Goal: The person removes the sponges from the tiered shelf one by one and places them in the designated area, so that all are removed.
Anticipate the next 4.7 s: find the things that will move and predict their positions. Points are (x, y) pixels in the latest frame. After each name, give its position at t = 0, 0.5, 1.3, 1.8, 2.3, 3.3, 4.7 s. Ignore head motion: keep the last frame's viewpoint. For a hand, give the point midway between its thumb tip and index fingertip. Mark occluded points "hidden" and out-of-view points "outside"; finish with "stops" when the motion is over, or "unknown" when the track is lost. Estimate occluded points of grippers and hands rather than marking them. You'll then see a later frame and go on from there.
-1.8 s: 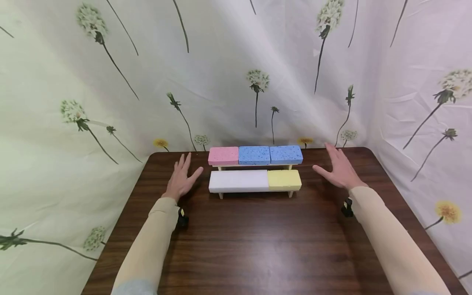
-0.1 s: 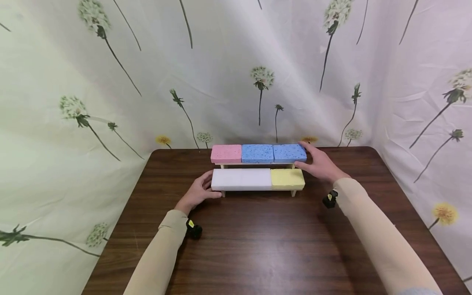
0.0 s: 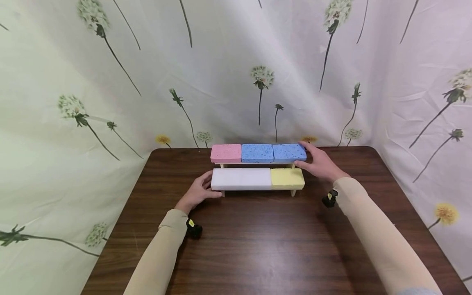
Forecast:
blue sponge: (290, 152) (290, 151) (294, 152) (299, 152) (306, 153) (317, 154) (315, 166)
right hand: (287, 152) (289, 152) (293, 152) (298, 152) (305, 153) (316, 153) (312, 164)

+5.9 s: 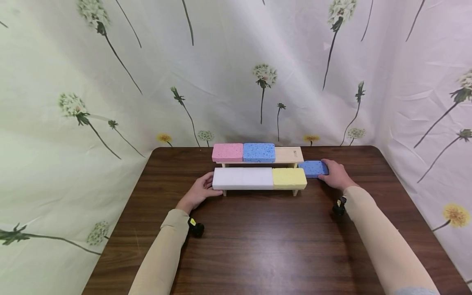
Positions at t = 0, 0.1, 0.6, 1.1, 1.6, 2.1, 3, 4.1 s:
right hand: (311, 167) (311, 167) (311, 167) (311, 167) (312, 162) (302, 152) (281, 150) (262, 151)

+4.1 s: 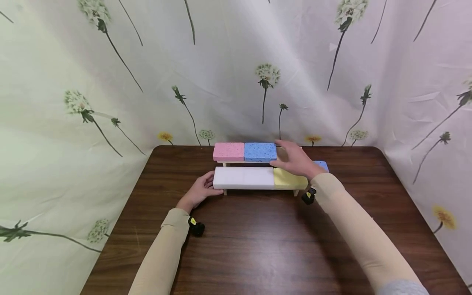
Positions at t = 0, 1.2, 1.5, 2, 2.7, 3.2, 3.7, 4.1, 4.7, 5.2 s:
blue sponge: (260, 151) (261, 152) (265, 152) (273, 151) (283, 151) (290, 151) (297, 151) (303, 151) (311, 152) (318, 152)
right hand: (264, 151) (262, 153) (266, 152) (274, 151) (284, 150) (291, 150) (297, 150) (304, 151) (313, 151) (319, 151)

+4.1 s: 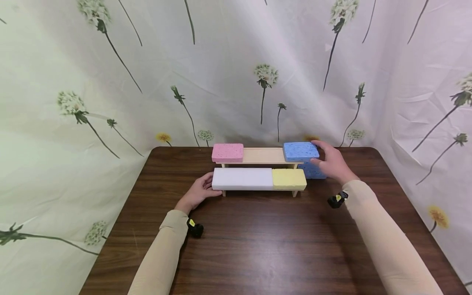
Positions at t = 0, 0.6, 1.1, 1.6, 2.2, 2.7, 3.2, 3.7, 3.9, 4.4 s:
blue sponge: (301, 151) (310, 151) (316, 151) (322, 152) (327, 155) (333, 159) (339, 162) (343, 164) (344, 165) (344, 169)
right hand: (302, 150) (311, 150) (317, 150) (323, 152) (329, 154) (335, 158) (339, 161) (344, 163) (345, 164) (345, 169)

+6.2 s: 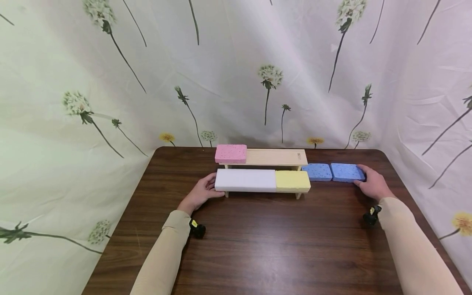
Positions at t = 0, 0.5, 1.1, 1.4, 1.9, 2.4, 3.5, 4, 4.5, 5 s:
right hand: (346, 173) (346, 173) (339, 164) (328, 159) (308, 154) (289, 151) (257, 151) (247, 152) (237, 153) (234, 152)

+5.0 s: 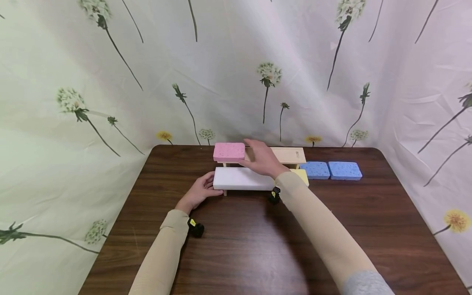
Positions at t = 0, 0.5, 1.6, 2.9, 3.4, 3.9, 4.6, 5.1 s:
pink sponge: (229, 151) (229, 151) (235, 151) (258, 152) (266, 154) (273, 156) (286, 157) (292, 158)
right hand: (232, 151) (230, 151) (235, 151) (259, 152) (267, 155) (275, 156) (286, 158) (292, 159)

